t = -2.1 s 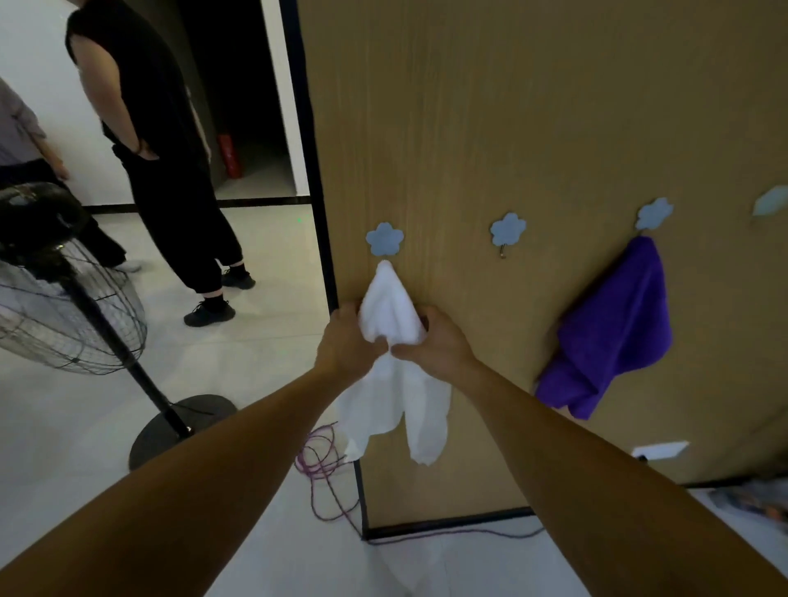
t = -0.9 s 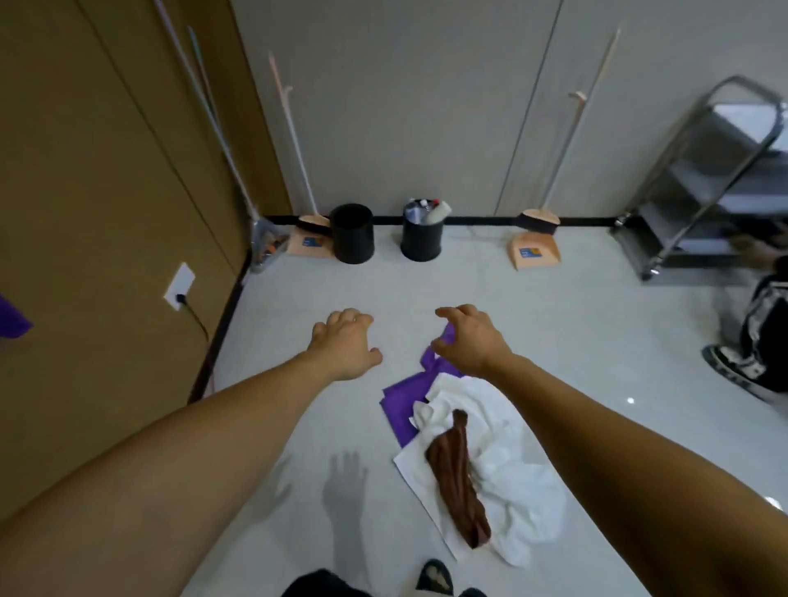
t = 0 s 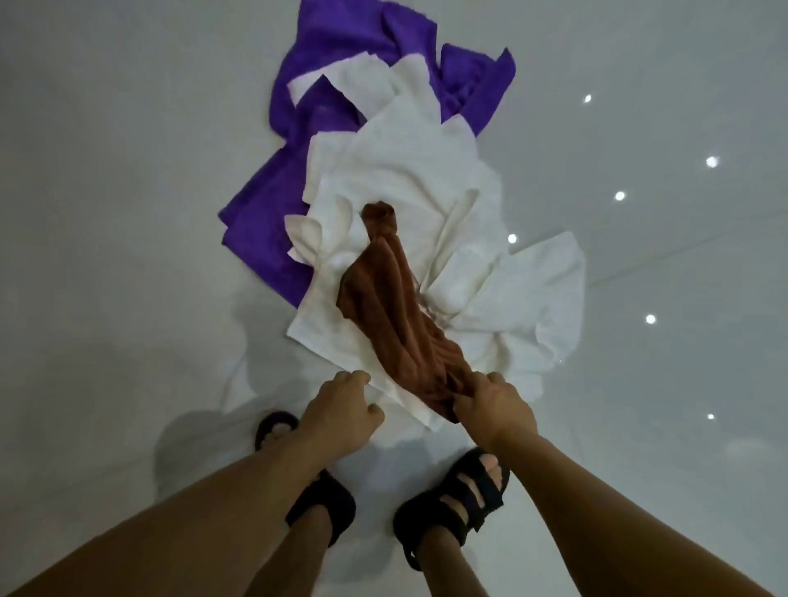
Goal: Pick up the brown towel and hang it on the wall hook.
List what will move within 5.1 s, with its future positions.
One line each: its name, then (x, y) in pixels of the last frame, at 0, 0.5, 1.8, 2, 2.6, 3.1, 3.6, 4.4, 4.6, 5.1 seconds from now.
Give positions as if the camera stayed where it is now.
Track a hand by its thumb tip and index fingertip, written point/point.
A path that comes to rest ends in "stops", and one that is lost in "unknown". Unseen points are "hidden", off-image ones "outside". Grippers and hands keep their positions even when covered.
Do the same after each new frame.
brown towel: (400, 318) (386, 311) hidden hidden hidden hidden hidden hidden hidden hidden
left hand: (380, 403)/(364, 370) (427, 413)/(413, 366) unknown
right hand: (458, 395)/(466, 386) (448, 345)/(449, 360) unknown

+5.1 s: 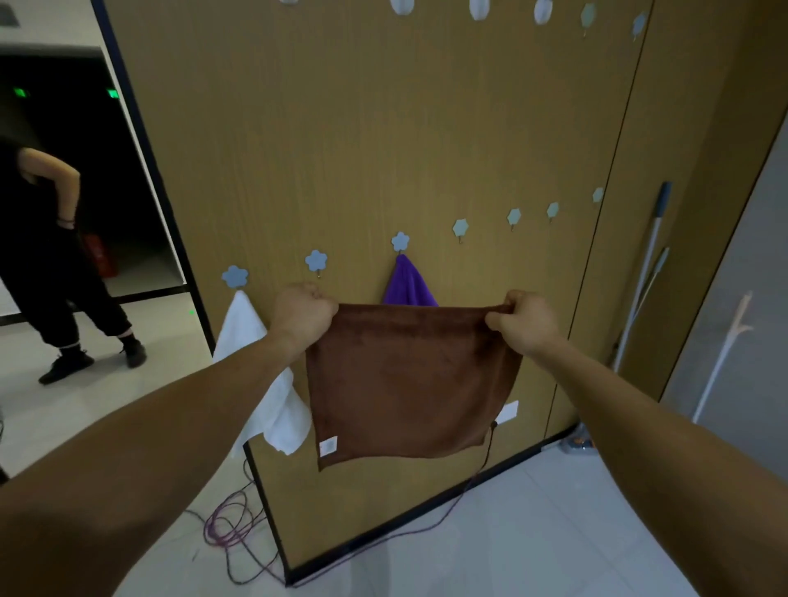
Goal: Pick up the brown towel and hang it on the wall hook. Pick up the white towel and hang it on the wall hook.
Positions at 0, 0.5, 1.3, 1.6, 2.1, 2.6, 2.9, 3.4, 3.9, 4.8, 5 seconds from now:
brown towel: (406, 382) (376, 421) (337, 357) (330, 345) (334, 357) (334, 356) (329, 359) (332, 369) (328, 364) (332, 339) (332, 339)
left hand: (327, 308)/(318, 308) (337, 293)/(331, 310) (308, 272)/(308, 276) (300, 261)/(296, 265) (314, 287)/(311, 292) (312, 299)/(306, 292) (311, 307)/(310, 300) (310, 313)/(316, 299) (321, 322)/(316, 319) (394, 362)/(395, 324) (479, 425)/(487, 389)
right hand: (488, 319)/(503, 322) (404, 324)/(406, 313) (333, 272)/(343, 283) (327, 259)/(332, 264) (327, 279)/(337, 286) (334, 291)/(329, 288) (327, 311)/(327, 290) (337, 309)/(331, 306) (343, 343)/(342, 339) (419, 388)/(449, 365) (514, 463)/(554, 443)

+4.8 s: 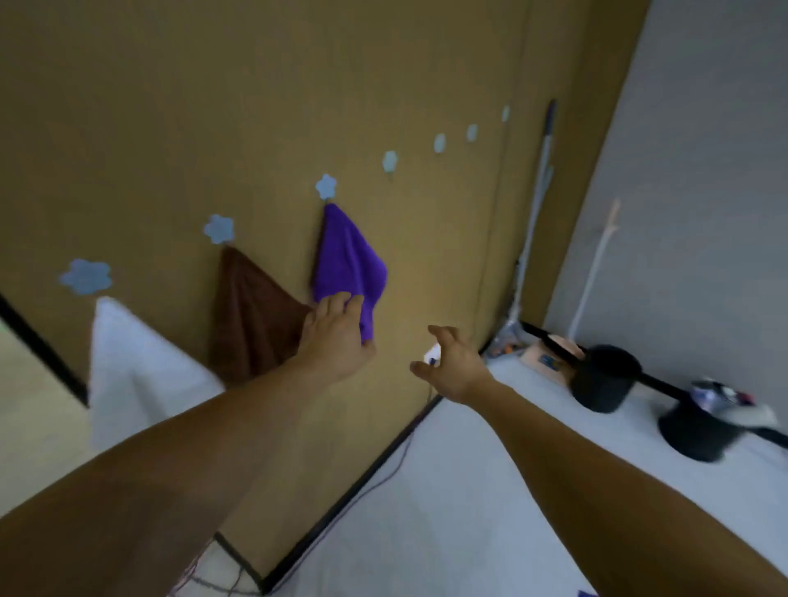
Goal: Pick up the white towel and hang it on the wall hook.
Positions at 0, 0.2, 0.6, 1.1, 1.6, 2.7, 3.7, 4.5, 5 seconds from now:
white towel: hidden hidden outside outside outside outside outside (648, 510) (533, 498)
left hand: (372, 341)/(357, 294) (492, 386)/(486, 344) outside outside outside outside outside/(771, 445) (691, 510)/(621, 451) (544, 360)/(536, 350)
right hand: (411, 363)/(432, 327) (542, 416)/(566, 381) outside outside outside outside outside (717, 262)/(776, 277) (571, 375)/(542, 374)

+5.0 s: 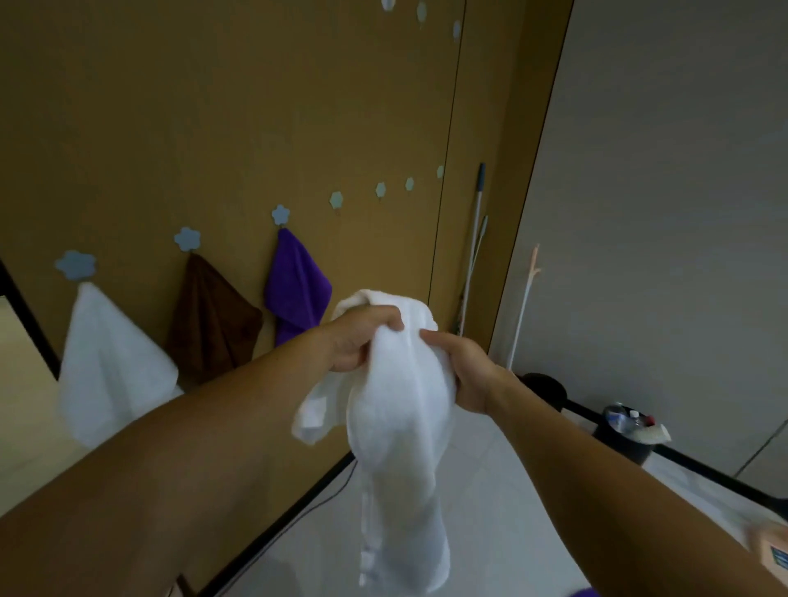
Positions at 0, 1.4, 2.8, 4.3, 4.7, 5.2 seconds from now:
white towel: (396, 425) (371, 391) (384, 359) (387, 372) (384, 350) (366, 328)
left hand: (404, 326)/(408, 326) (303, 296)/(286, 309) (228, 294)/(228, 296) (289, 330)/(276, 331) (267, 287)/(258, 303) (231, 246)/(241, 243)
right hand: (419, 335)/(408, 341) (420, 308)/(412, 310) (458, 279)/(456, 287) (447, 299)/(455, 299) (447, 263)/(454, 265) (384, 248)/(384, 233)

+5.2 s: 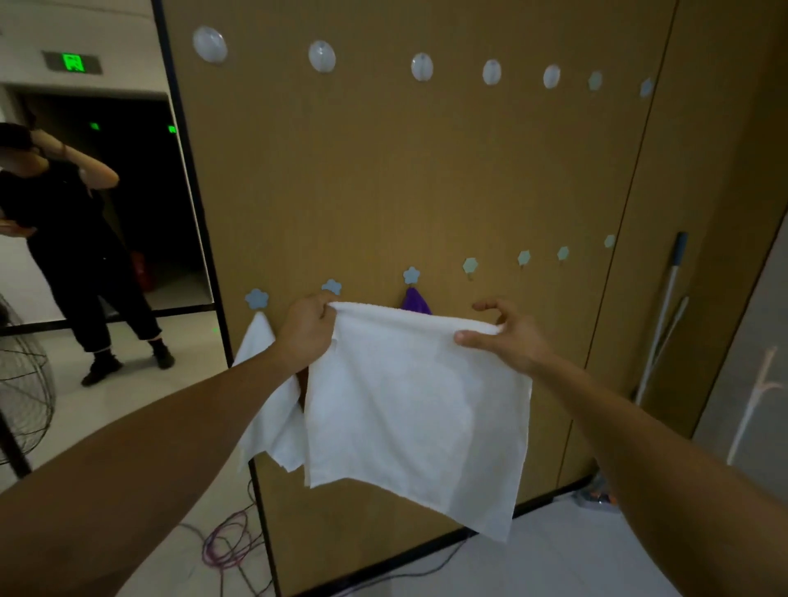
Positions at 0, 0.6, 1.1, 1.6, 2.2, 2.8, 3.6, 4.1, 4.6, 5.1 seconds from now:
white towel: (416, 406) (318, 373) (259, 262) (233, 176) (225, 161) (229, 160) (221, 175) (228, 169) (231, 174) (227, 158)
left hand: (325, 305)/(337, 302) (312, 277)/(301, 285) (220, 148)/(227, 157) (187, 39)/(182, 59) (193, 57)/(176, 60) (216, 63)/(206, 74) (218, 114)/(212, 105) (186, 65)/(196, 86) (224, 125)/(221, 116) (214, 151)/(199, 119)
right hand: (456, 327)/(470, 310) (374, 260)/(381, 263) (266, 150)/(278, 157) (236, 42)/(251, 46) (232, 51)/(244, 60) (219, 68)/(220, 65) (250, 145)/(234, 135) (249, 126)/(251, 113) (240, 121)/(242, 121) (259, 188)/(291, 176)

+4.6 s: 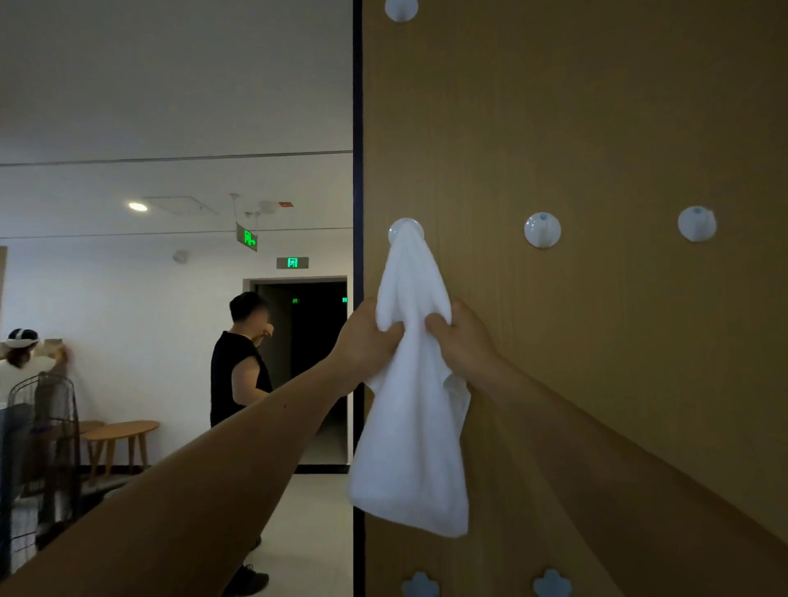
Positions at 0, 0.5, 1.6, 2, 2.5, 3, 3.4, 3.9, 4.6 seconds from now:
white towel: (410, 388) (412, 372) hidden hidden hidden hidden hidden hidden hidden
left hand: (410, 321)/(409, 312) (396, 364)/(382, 319) unknown
right hand: (429, 314)/(429, 312) (454, 416)/(499, 391) unknown

